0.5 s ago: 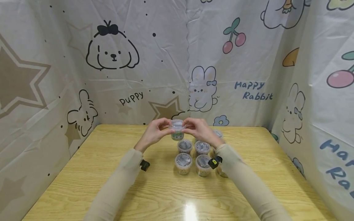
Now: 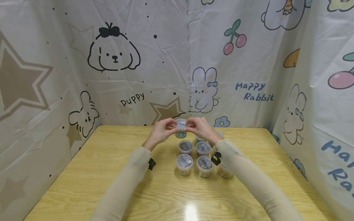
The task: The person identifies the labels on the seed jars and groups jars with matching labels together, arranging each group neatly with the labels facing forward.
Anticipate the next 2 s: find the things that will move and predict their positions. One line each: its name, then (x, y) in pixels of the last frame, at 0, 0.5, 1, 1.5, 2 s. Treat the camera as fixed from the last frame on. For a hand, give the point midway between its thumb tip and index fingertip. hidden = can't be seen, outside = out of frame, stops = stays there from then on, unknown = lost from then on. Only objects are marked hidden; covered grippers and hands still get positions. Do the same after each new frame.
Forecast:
clear seed jar with green label: (180, 128) (183, 128) (186, 132) (186, 135) (186, 135)
left hand: (178, 127) (181, 130) (184, 133) (184, 136) (184, 137)
right hand: (184, 128) (186, 130) (189, 135) stops

